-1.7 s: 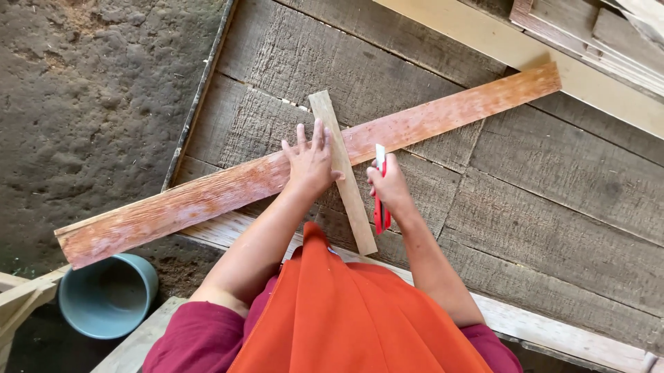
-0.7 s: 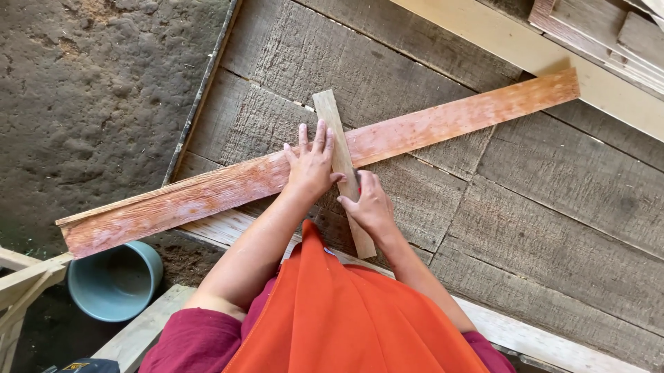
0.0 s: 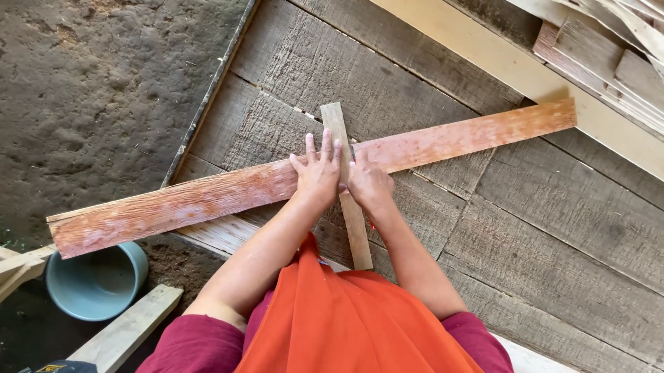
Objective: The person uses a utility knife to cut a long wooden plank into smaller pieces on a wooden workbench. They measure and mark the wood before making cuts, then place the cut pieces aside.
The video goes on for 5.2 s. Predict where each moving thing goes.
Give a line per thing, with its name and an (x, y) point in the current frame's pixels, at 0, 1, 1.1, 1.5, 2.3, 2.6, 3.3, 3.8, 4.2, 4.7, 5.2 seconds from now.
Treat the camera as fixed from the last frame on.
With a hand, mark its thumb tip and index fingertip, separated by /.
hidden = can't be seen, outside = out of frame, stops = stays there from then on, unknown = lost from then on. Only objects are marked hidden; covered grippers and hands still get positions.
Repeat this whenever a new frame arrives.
red utility knife: (363, 192) (373, 234) (377, 236) (366, 192) (375, 228) (379, 224) (372, 197) (377, 234) (370, 195) (372, 198) (377, 220)
right hand: (349, 164)/(356, 163) (360, 206)/(363, 203) (362, 204)/(366, 204) (354, 163)/(361, 162) (361, 197)/(364, 197) (365, 190)/(370, 191) (348, 157)/(355, 156) (363, 201)/(366, 202) (355, 160)/(362, 160) (350, 155)/(356, 155) (358, 184)/(362, 185)

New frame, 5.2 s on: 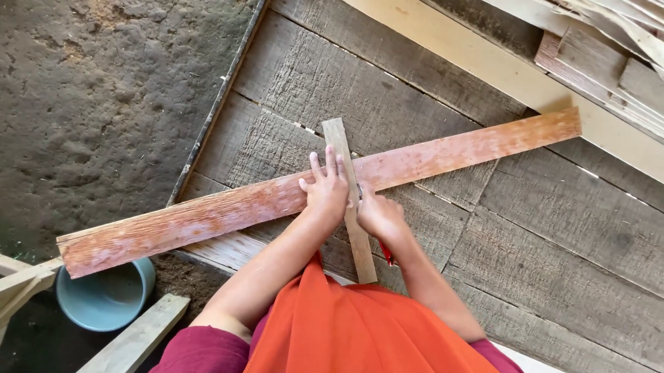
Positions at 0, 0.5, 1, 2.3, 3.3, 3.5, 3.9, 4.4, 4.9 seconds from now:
red utility knife: (380, 234) (380, 241) (367, 207) (382, 244) (404, 234) (404, 234) (404, 234) (404, 234) (408, 217)
smooth reddish plank: (469, 148) (467, 149) (467, 148) (468, 150) (468, 148) (478, 147) (505, 144) (473, 136) (477, 138)
left hand: (347, 206)/(339, 160) (346, 205)/(338, 160) (348, 188)/(339, 160) (346, 205)/(340, 159) stops
right hand: (360, 201)/(364, 200) (363, 218)/(369, 218) (353, 174)/(360, 175) (365, 219)/(371, 217) (418, 182)/(423, 180) (420, 176)/(418, 181) (417, 172)/(430, 169) (409, 171)/(424, 174) (404, 218)/(405, 210)

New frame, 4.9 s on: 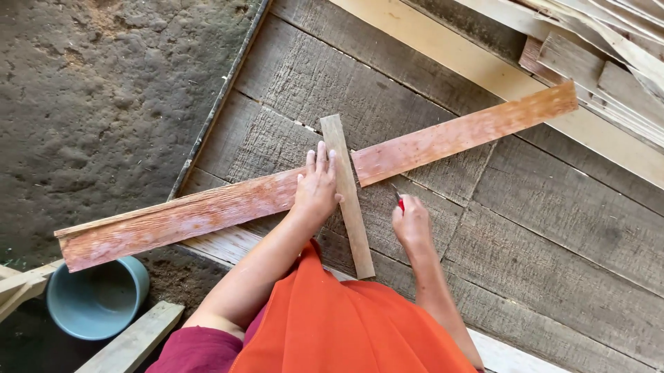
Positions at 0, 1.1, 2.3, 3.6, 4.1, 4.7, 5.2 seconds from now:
red utility knife: (402, 209) (365, 215) (344, 241) (427, 210) (396, 203) (388, 198) (381, 210)
pale wooden straightedge: (348, 197) (349, 197) (425, 171) stops
reddish plank with split edge: (199, 213) (198, 214) (289, 117) (465, 212) stops
smooth reddish plank: (466, 133) (466, 133) (466, 133) (468, 132) (327, 97) (251, 111) (240, 136)
left hand: (341, 200)/(331, 155) (337, 203)/(333, 159) (294, 197)/(285, 174) (379, 167)/(374, 162) (325, 189)/(325, 182) (341, 189)/(337, 184) (343, 187)/(336, 188)
right hand: (398, 212)/(399, 205) (345, 225)/(367, 212) (327, 224)/(334, 213) (424, 192)/(432, 195) (383, 183)/(393, 181) (384, 172)/(387, 171) (376, 183)/(377, 193)

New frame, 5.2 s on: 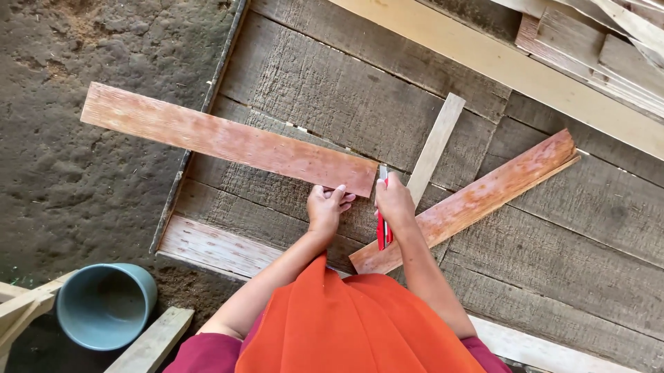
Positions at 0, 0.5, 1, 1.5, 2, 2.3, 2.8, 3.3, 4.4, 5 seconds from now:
red utility knife: (383, 209) (387, 230) (404, 220) (424, 207) (422, 213) stops
smooth reddish plank: (233, 142) (227, 138) (296, 89) (317, 84) (305, 89) (312, 120) (313, 109) (318, 113) (276, 118) (258, 113)
left hand: (343, 186)/(336, 187) (344, 187)/(338, 185) (366, 202)/(365, 195) (356, 211)/(357, 202) (346, 177)/(341, 161) (331, 181)/(338, 166) (332, 182)/(334, 163) (339, 183)/(337, 163) (284, 228)/(266, 186) (273, 208)/(259, 173)
right hand: (376, 182)/(378, 192) (376, 201)/(376, 206) (383, 180)/(378, 165) (368, 183)/(365, 170) (339, 202)/(340, 189) (333, 210)/(333, 198) (364, 201)/(363, 180) (338, 210)/(346, 172) (274, 186)/(294, 156) (277, 180)/(284, 153)

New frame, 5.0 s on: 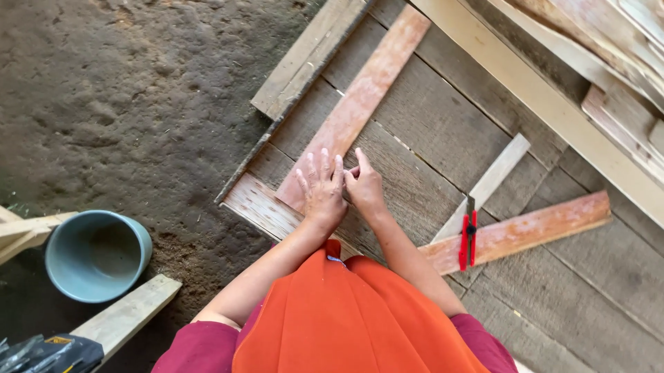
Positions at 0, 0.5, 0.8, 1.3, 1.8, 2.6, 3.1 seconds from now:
red utility knife: (469, 235) (469, 225) (460, 226) (399, 176) (360, 160) (345, 149) (348, 146)
smooth reddish plank: (355, 107) (357, 112) (357, 112) (357, 112) (349, 104) (333, 92) (331, 88)
left hand: (340, 196)/(338, 160) (426, 258)/(445, 233) (433, 268)/(453, 247) (376, 204)/(365, 172) (329, 179)/(310, 147) (308, 166)/(297, 142) (307, 167)/(309, 141)
right hand: (347, 171)/(358, 149) (458, 238)/(464, 227) (461, 242)/(481, 226) (400, 184)/(411, 159) (359, 171)/(367, 147) (343, 161)/(350, 135) (345, 154)/(352, 128)

